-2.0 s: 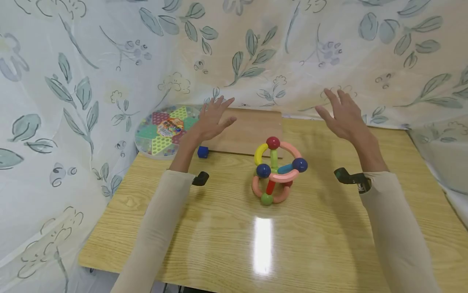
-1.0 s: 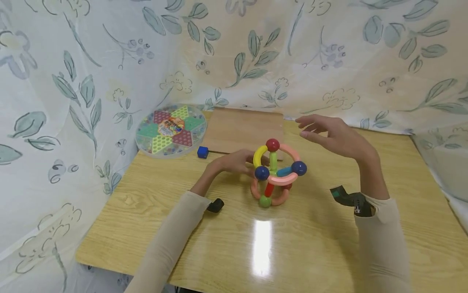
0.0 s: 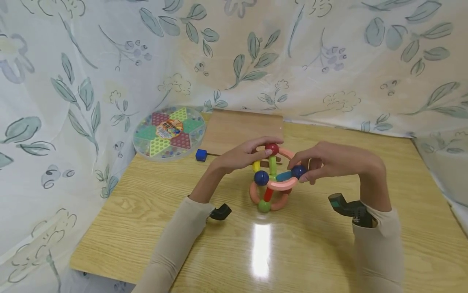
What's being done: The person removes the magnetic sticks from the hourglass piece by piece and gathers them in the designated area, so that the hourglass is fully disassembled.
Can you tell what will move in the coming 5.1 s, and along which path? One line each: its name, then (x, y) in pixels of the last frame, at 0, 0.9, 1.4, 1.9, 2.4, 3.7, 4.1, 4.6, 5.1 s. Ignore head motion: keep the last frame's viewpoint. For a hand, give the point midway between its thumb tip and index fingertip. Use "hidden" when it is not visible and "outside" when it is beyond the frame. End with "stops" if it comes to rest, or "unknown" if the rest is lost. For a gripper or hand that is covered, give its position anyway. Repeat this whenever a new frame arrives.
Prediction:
dark blue magnetic ball: (299, 173) (297, 161) (298, 161) (298, 160) (298, 160) (300, 160) (301, 157) (305, 151) (327, 126)
right hand: (298, 179) (294, 166) (295, 166) (294, 165) (293, 165) (301, 167) (302, 167) (302, 162) (321, 130)

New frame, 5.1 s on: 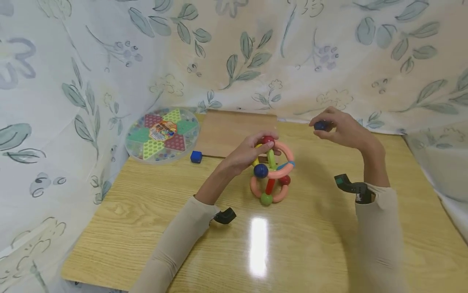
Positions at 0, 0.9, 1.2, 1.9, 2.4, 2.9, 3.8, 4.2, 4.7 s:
dark blue magnetic ball: (322, 125) (308, 123) stops
pink curved magnetic stick: (287, 150) (287, 150) (287, 150) (287, 150) (287, 150) (287, 150) (280, 149) (280, 143) (312, 124)
right hand: (315, 130) (309, 122) (311, 119) (314, 121) (315, 117) (298, 118) (284, 149) (283, 147) (310, 127)

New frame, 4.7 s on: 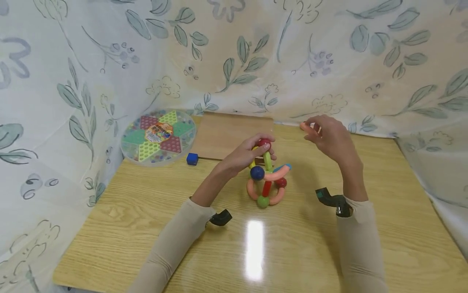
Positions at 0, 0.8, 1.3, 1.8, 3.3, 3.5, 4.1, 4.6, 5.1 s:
pink curved magnetic stick: (307, 129) (298, 147) stops
pink curved magnetic stick: (277, 175) (277, 175) (277, 175) (277, 175) (278, 175) (278, 175) (291, 159) (315, 127) (307, 144)
right hand: (305, 131) (302, 148) (303, 148) (297, 143) (273, 182) (273, 182) (284, 162) (313, 127) (308, 143)

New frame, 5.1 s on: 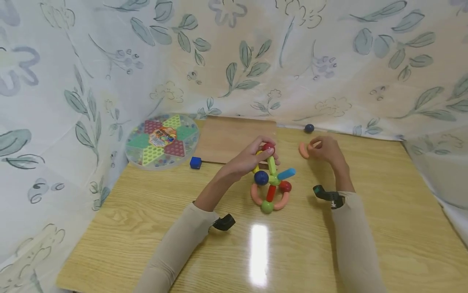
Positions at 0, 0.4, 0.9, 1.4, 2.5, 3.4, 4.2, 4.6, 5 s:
red magnetic ball: (268, 148) (269, 148) (270, 150) (271, 151) (277, 146) (293, 132) (327, 129) (321, 133) (320, 130)
yellow curved magnetic stick: (257, 168) (257, 168) (257, 168) (257, 168) (264, 159) stops
right hand: (311, 146) (308, 147) (308, 141) (286, 141) (273, 150) (290, 133) (327, 128) stops

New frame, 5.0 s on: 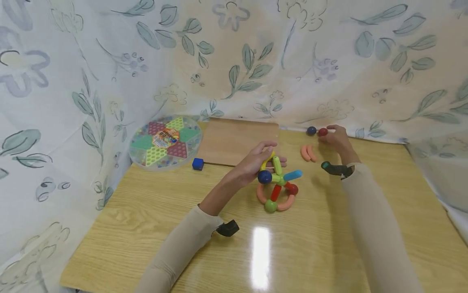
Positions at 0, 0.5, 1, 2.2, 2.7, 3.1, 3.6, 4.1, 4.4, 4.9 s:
yellow curved magnetic stick: (266, 161) (267, 161) (266, 161) (267, 161) (267, 159) (267, 157) (270, 153) (272, 154) (275, 148) (289, 129)
left hand: (277, 146) (278, 146) (278, 146) (278, 146) (275, 143) (275, 138) (273, 169) (272, 174) (273, 177) (269, 181)
right hand: (327, 132) (326, 132) (327, 132) (312, 122) (275, 155) (273, 155) (279, 152) (277, 152) (279, 149) (296, 132)

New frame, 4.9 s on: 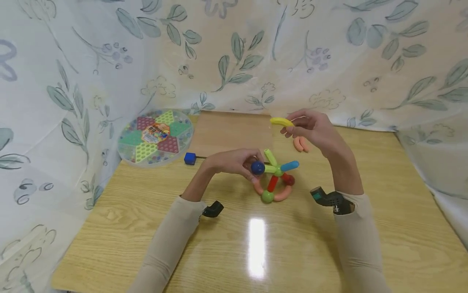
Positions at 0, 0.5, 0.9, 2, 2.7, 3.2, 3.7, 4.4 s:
magnetic stick hourglass structure: (275, 175) (274, 178) (276, 177) (273, 178) (271, 180) (267, 188) (268, 186) (270, 178)
yellow curved magnetic stick: (282, 122) (302, 128) (312, 138) (308, 147) stops
dark blue magnetic ball: (257, 168) (257, 167) (257, 167) (257, 167) (257, 167) (256, 166) (254, 159) (291, 124)
left hand: (262, 175) (274, 179) (279, 173) (281, 175) (281, 169) (273, 167) (275, 169) (277, 171)
right hand: (288, 124) (310, 129) (320, 140) (308, 138) (261, 153) (253, 173) (250, 165) (289, 122)

